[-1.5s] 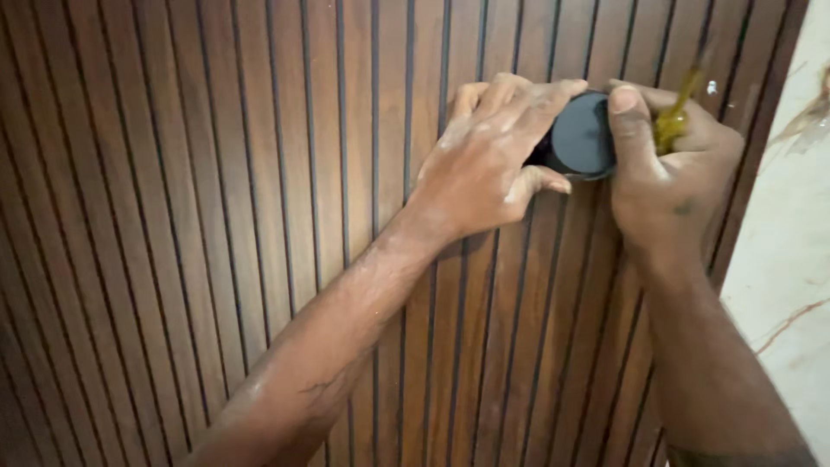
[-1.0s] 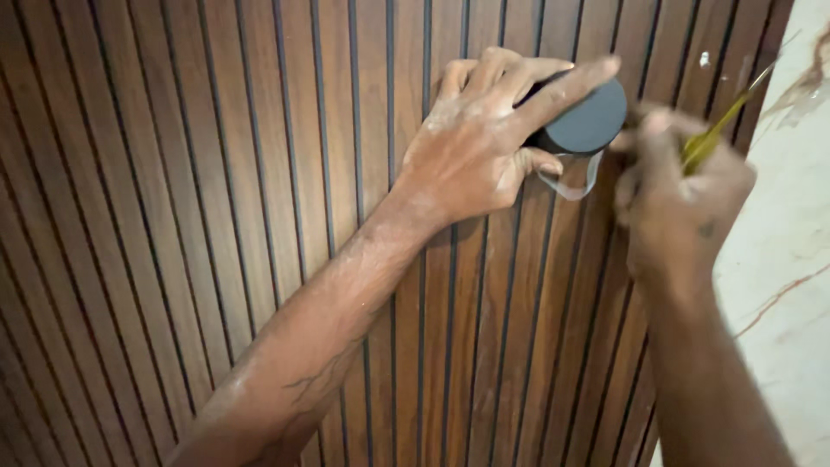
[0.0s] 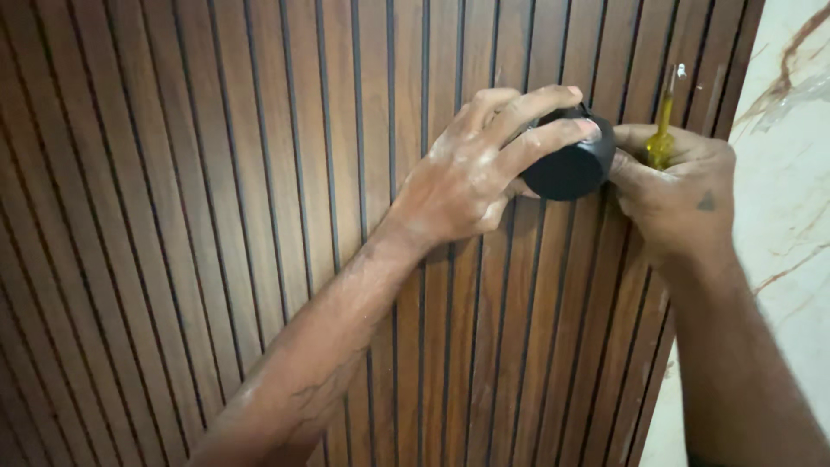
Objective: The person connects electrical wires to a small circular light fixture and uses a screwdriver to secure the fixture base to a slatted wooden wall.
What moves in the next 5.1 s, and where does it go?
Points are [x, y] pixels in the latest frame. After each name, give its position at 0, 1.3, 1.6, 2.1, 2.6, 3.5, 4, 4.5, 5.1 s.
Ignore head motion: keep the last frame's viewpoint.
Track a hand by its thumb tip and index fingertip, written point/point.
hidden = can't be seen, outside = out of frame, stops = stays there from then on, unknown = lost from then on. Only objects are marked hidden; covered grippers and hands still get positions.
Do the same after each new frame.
black round light fixture: [568, 158] [567, 169] [573, 175] [566, 174] [555, 175] [544, 187] stops
yellow screwdriver: [663, 132] [607, 196] [622, 198] [609, 200] [598, 203] [595, 212] stops
white rubber gasket ring: hidden [555, 142] [544, 156] [568, 117] [541, 157] [529, 184] [534, 181] [530, 181] [541, 175]
left hand: [536, 170]/[584, 127] [531, 150]/[529, 131] [521, 157]/[532, 145] [560, 129]/[570, 101] [526, 148]/[546, 125] [507, 171]/[507, 173] [517, 162]/[510, 172] [532, 176]/[514, 169] [519, 181]/[512, 163]
right hand: [597, 147]/[596, 138] [530, 197]/[588, 144] [540, 204]/[593, 137] [534, 200]/[578, 139] [526, 205]/[570, 142] [528, 220]/[564, 151] [526, 222]/[557, 154] [523, 229]/[550, 159] [529, 223]/[556, 156]

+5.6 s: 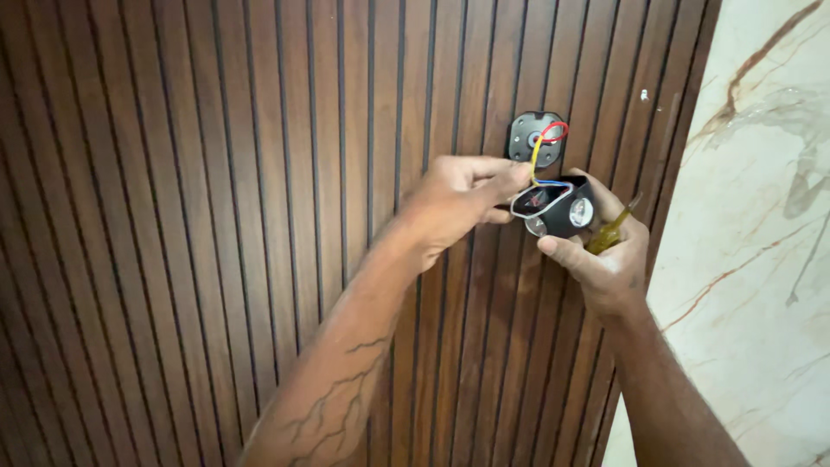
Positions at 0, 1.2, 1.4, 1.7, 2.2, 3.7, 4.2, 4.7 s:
left hand: [526, 177]/[531, 177] [534, 199]/[541, 180] [527, 193]/[527, 178] [524, 188]/[524, 178] [512, 186]/[515, 183] [531, 192]/[541, 189] [526, 201]/[536, 170] [493, 182]/[503, 175]
right hand: [542, 240]/[571, 175] [541, 241]/[568, 174] [536, 239]/[563, 170] [539, 240]/[565, 172] [535, 240]/[564, 175] [549, 258]/[560, 187] [541, 256]/[550, 187] [553, 257]/[558, 185]

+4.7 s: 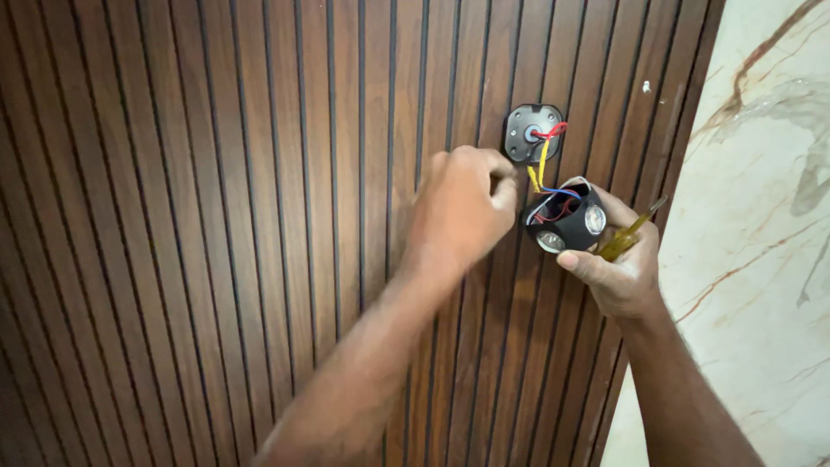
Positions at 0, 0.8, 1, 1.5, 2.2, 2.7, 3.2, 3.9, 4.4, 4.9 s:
black round light fixture: [565, 219] [581, 242] [576, 249] [533, 284] [390, 336] outside outside outside outside outside
yellow screwdriver: [625, 237] [636, 263] [638, 276] [600, 316] [460, 381] outside outside outside outside outside
white rubber gasket ring: [550, 200] [563, 209] [568, 213] [491, 244] [336, 306] outside outside outside outside outside
left hand: [502, 184]/[513, 177] [554, 223]/[590, 179] [543, 226]/[567, 168] [483, 260]/[522, 216] [284, 328]/[339, 261] outside outside outside/[454, 444] outside outside/[403, 466]
right hand: [564, 261]/[571, 187] [566, 285]/[570, 198] [563, 303]/[570, 207] [512, 345]/[523, 233] [353, 428]/[408, 271] outside outside outside/[535, 412] outside/[512, 432] outside/[504, 463]

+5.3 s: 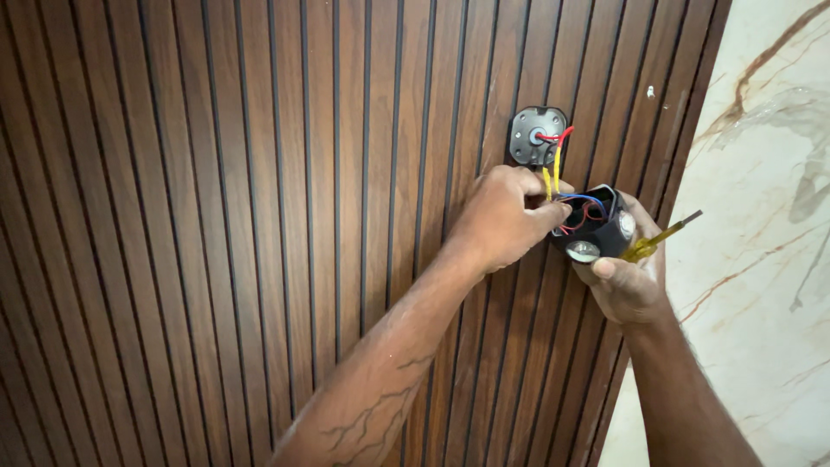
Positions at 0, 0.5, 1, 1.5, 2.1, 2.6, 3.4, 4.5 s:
white rubber gasket ring: [590, 202] [591, 211] [567, 197] [555, 205] [563, 208] [574, 210] [585, 215] [578, 230]
left hand: [561, 212]/[562, 192] [555, 207]/[557, 193] [552, 215]/[549, 211] [537, 196]/[543, 193] [553, 198]/[553, 188] [573, 196]/[564, 186] [562, 217]/[562, 196] [561, 262]/[554, 230]
right hand: [602, 264]/[600, 197] [592, 263]/[588, 214] [594, 268]/[580, 208] [586, 266]/[573, 202] [597, 263]/[584, 200] [617, 268]/[599, 205] [614, 267]/[590, 209] [606, 266]/[586, 210]

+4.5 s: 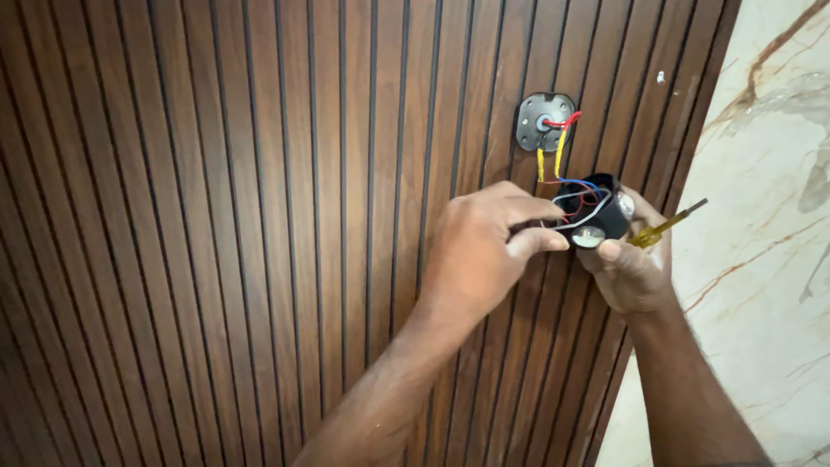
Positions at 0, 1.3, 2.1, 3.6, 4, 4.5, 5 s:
black round light fixture: [593, 211] [581, 225] [576, 219] [538, 225] [531, 212] [539, 205] [546, 198]
yellow screwdriver: [659, 230] [640, 243] [630, 238] [591, 245] [584, 227] [592, 223] [592, 216]
white rubber gasket ring: [577, 210] [572, 220] [569, 201] [519, 213] [507, 202] [514, 198] hidden
wires with yellow tape: [550, 157] [550, 157] [550, 157] [550, 157] [550, 157] [520, 154] [524, 151]
left hand: [560, 241]/[554, 211] [540, 231]/[565, 227] [571, 217]/[565, 217] [509, 219]/[488, 180] [534, 213]/[502, 146] [547, 207]/[525, 149] [517, 183]/[530, 173]
right hand: [605, 246]/[587, 193] [594, 260]/[582, 201] [584, 250]/[580, 195] [547, 258]/[544, 198] [544, 237]/[538, 192] [551, 231]/[543, 187] [561, 220]/[544, 195]

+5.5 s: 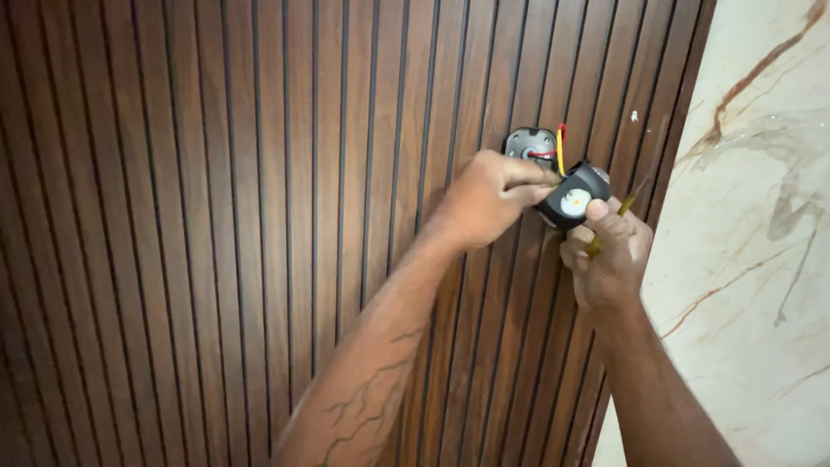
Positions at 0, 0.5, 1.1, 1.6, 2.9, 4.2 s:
black round light fixture: [573, 196] [586, 191] [589, 163] [555, 163] [596, 166] [582, 164]
yellow screwdriver: [621, 211] [634, 208] [648, 160] [591, 139] [646, 178] [637, 149]
white rubber gasket ring: hidden hidden hidden [562, 198] [505, 157] [531, 172]
left hand: [550, 193]/[559, 181] [583, 130]/[579, 113] [560, 166]/[584, 143] [533, 177]/[540, 139] [476, 161]/[494, 162] [540, 194]/[546, 189]
right hand: [599, 203]/[583, 200] [610, 194]/[600, 208] [622, 156]/[598, 170] [571, 138]/[573, 168] [649, 148]/[601, 156] [618, 150]/[614, 199]

